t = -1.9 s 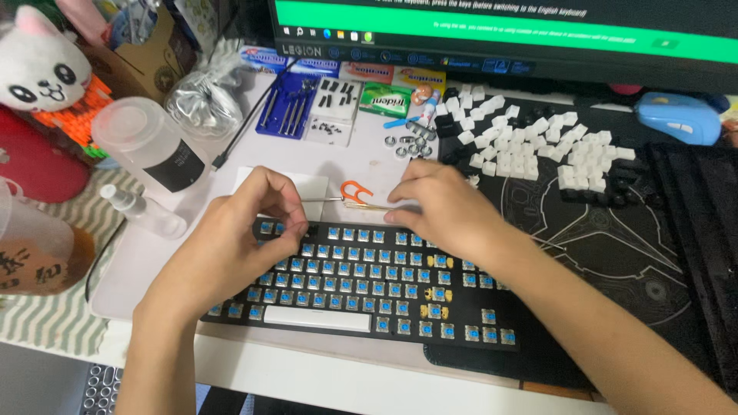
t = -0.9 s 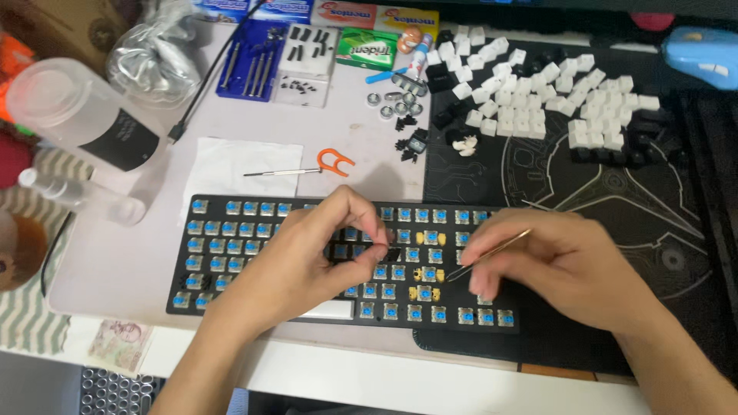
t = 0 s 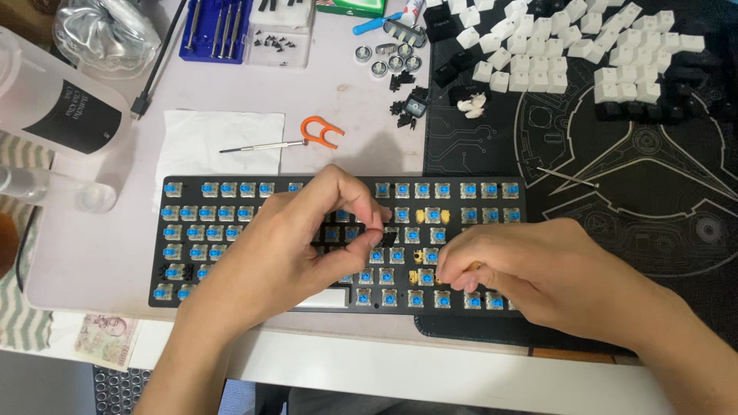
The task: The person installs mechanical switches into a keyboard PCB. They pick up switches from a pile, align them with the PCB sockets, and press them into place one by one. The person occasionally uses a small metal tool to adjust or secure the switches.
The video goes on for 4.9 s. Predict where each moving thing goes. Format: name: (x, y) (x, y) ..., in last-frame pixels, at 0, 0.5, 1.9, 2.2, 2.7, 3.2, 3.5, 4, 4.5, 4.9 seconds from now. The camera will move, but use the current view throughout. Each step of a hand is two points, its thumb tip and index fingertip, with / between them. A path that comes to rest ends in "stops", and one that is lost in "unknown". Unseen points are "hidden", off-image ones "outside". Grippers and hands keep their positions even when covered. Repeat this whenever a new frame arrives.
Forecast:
gold metal tweezers: (467, 269) (479, 270) (476, 274) (479, 269) (581, 222) (541, 258) (535, 259) (527, 261) (534, 263) (594, 258)
black keyboard with blue switches: (340, 244) (340, 244) (340, 244) (340, 244) (340, 244) (346, 243) (322, 237) (310, 224) (346, 242) (340, 240)
small black stabilizer piece: (389, 236) (387, 241) (392, 263) (382, 262) (201, 183) (142, 226) (36, 215) outside (117, 218) (306, 239)
left hand: (374, 242)/(365, 223) (373, 242)/(366, 225) (377, 270)/(372, 252) (371, 265)/(358, 247) (181, 193)/(135, 177) (120, 231)/(63, 237) (11, 230)/outside (18, 262)/outside (82, 227)/(33, 227) (279, 248)/(241, 234)
right hand: (477, 264)/(454, 279) (474, 268)/(459, 284) (469, 283)/(466, 278) (467, 279)/(466, 274) (570, 235)/(520, 229) (539, 278)/(515, 266) (537, 279)/(515, 241) (531, 286)/(514, 238) (536, 287)/(521, 240) (607, 233)/(544, 220)

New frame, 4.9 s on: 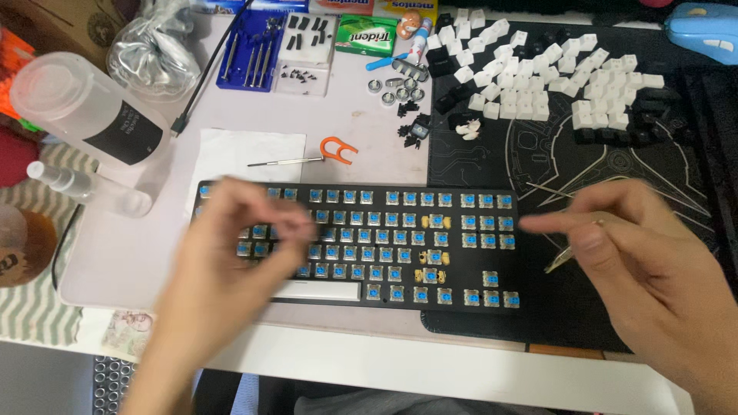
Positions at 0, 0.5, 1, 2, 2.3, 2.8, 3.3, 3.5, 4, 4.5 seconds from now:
gold metal tweezers: (571, 249) (464, 255) (458, 257) (468, 279) (469, 271) (454, 261) (464, 284) (469, 288) (468, 272) (445, 278)
small black stabilizer piece: (325, 234) (397, 231) (394, 227) (398, 246) (399, 246) (398, 245) (402, 246) (405, 254) stops
left hand: (301, 242)/(272, 226) (386, 234)/(374, 219) (383, 231)/(373, 215) (385, 256)/(377, 236) (385, 265)/(382, 240) (380, 266)/(378, 239) (388, 264)/(385, 238) (389, 269)/(388, 241) (388, 261)/(383, 241) (391, 267)/(388, 243)
right hand: (580, 226)/(529, 220) (460, 268)/(453, 264) (457, 266)/(445, 267) (467, 290)/(449, 281) (472, 280)/(453, 274) (454, 274)/(438, 268) (468, 290)/(443, 279) (472, 293)/(448, 285) (466, 281)/(445, 278) (475, 289)/(448, 281)

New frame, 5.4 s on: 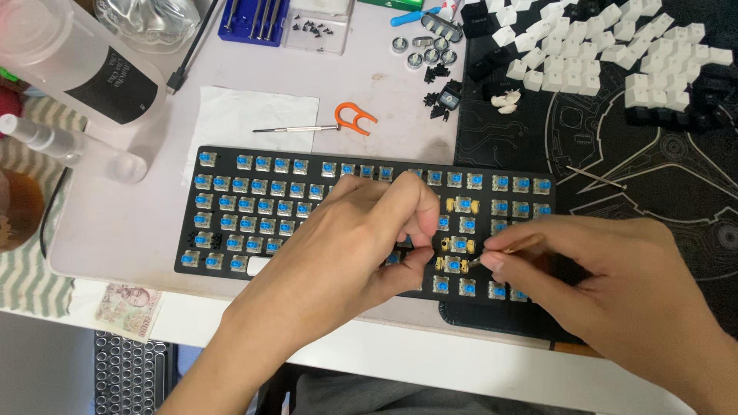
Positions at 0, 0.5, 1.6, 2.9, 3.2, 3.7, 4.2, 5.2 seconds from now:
gold metal tweezers: (494, 255) (485, 251) (493, 252) (514, 295) (534, 290) (484, 270) (478, 271) (477, 263)
small black stabilizer piece: (436, 247) (428, 259) (422, 265) (457, 268) (457, 270) (454, 262) (440, 273) (449, 270)
left hand: (418, 262)/(418, 235) (408, 270)/(410, 246) (403, 273)/(406, 250) (442, 268)/(436, 255) (439, 274)/(438, 259) (431, 267)/(438, 263) (432, 269)/(421, 281) (435, 276)/(424, 284)
right hand: (496, 266)/(493, 251) (483, 270)/(478, 256) (484, 269)/(476, 263) (508, 297)/(497, 295) (524, 290)/(523, 290) (479, 283)/(505, 296) (477, 280)/(493, 295) (477, 278)/(492, 287)

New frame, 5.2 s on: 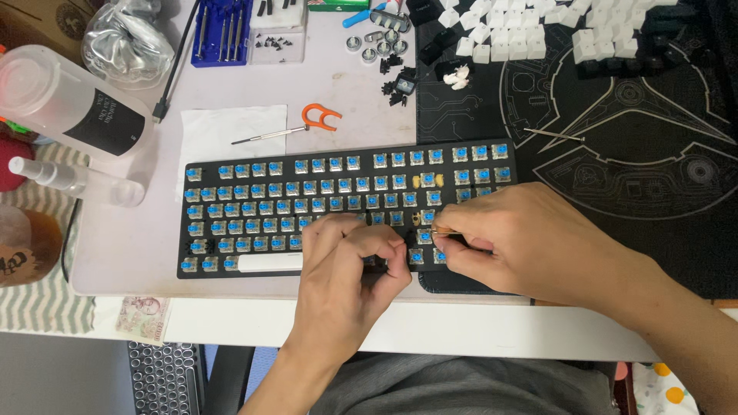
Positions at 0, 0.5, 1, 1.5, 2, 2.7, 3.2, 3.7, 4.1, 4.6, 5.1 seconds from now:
left hand: (401, 247)/(386, 253) (391, 249)/(376, 234) (363, 262)/(392, 236) (395, 255)/(422, 211) (401, 252)/(431, 219) (405, 244)/(432, 220) (409, 248)/(428, 220) (421, 253)/(432, 232) (410, 239)/(424, 220) (417, 271)/(415, 235) (414, 257)/(415, 244)
right hand: (445, 245)/(461, 252) (444, 248)/(464, 255) (447, 248)/(459, 253) (445, 245)/(458, 254) (445, 246)/(464, 253) (447, 244)/(462, 251) (443, 248)/(455, 246) (442, 246)/(476, 250) (443, 245)/(452, 244) stops

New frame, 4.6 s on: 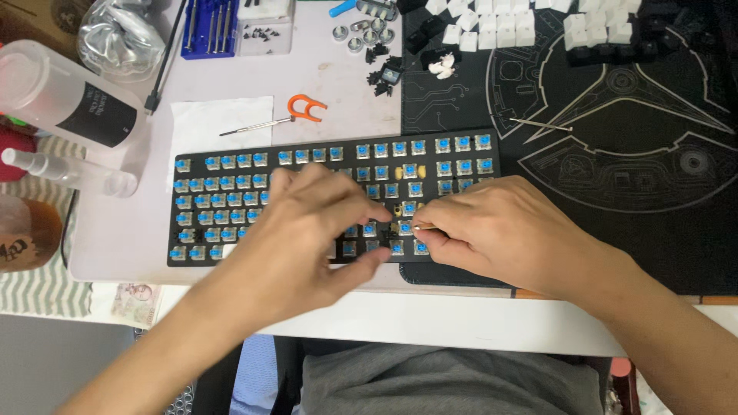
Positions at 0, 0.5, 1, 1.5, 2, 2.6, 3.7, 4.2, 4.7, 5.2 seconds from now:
small black stabilizer piece: (386, 229) (381, 232) (373, 232) hidden hidden (312, 170) (360, 212) (342, 217) (380, 210) (409, 225)
left hand: (390, 259)/(389, 224) (386, 245)/(388, 233) (341, 216)/(363, 207) (377, 251)/(367, 251) (384, 245)/(375, 261) (305, 158)/(313, 163) (353, 221)/(376, 201) (338, 207)/(346, 223) (377, 217)/(365, 233) (402, 225)/(379, 248)

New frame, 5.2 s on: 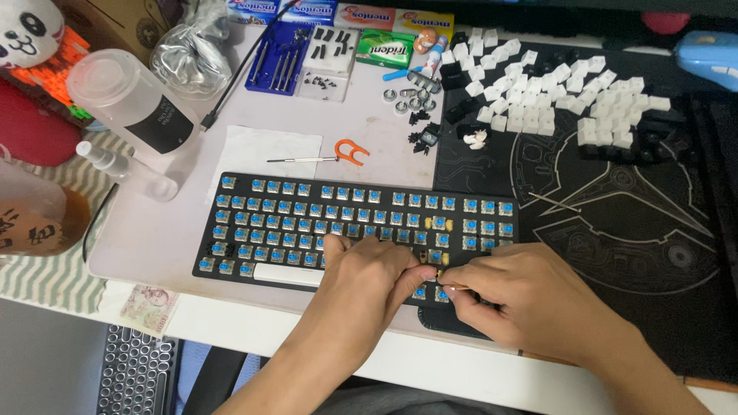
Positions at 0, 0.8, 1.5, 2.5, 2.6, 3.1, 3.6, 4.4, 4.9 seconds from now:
gold metal tweezers: (454, 287) (448, 268) (461, 229) (463, 258) (463, 262) (465, 266) (465, 267) (458, 263) hidden
small black stabilizer piece: (438, 273) hidden hidden (415, 248) (415, 248) (422, 253) (413, 244) (418, 252) (418, 253)
left hand: (431, 272)/(404, 290) (416, 271)/(398, 299) (417, 280)/(408, 286) (422, 265)/(425, 233) (421, 262)/(422, 225) (417, 266)/(415, 247) (425, 263)/(418, 239) (419, 267)/(412, 247) (408, 256)/(418, 245)
right hand: (453, 291)/(448, 294) (431, 280)/(438, 272) (447, 241)/(448, 244) (452, 263)/(446, 246) (454, 269)/(443, 248) (447, 271)/(444, 252) (446, 270)/(441, 257) (446, 266)/(433, 261) (447, 263)/(434, 263)

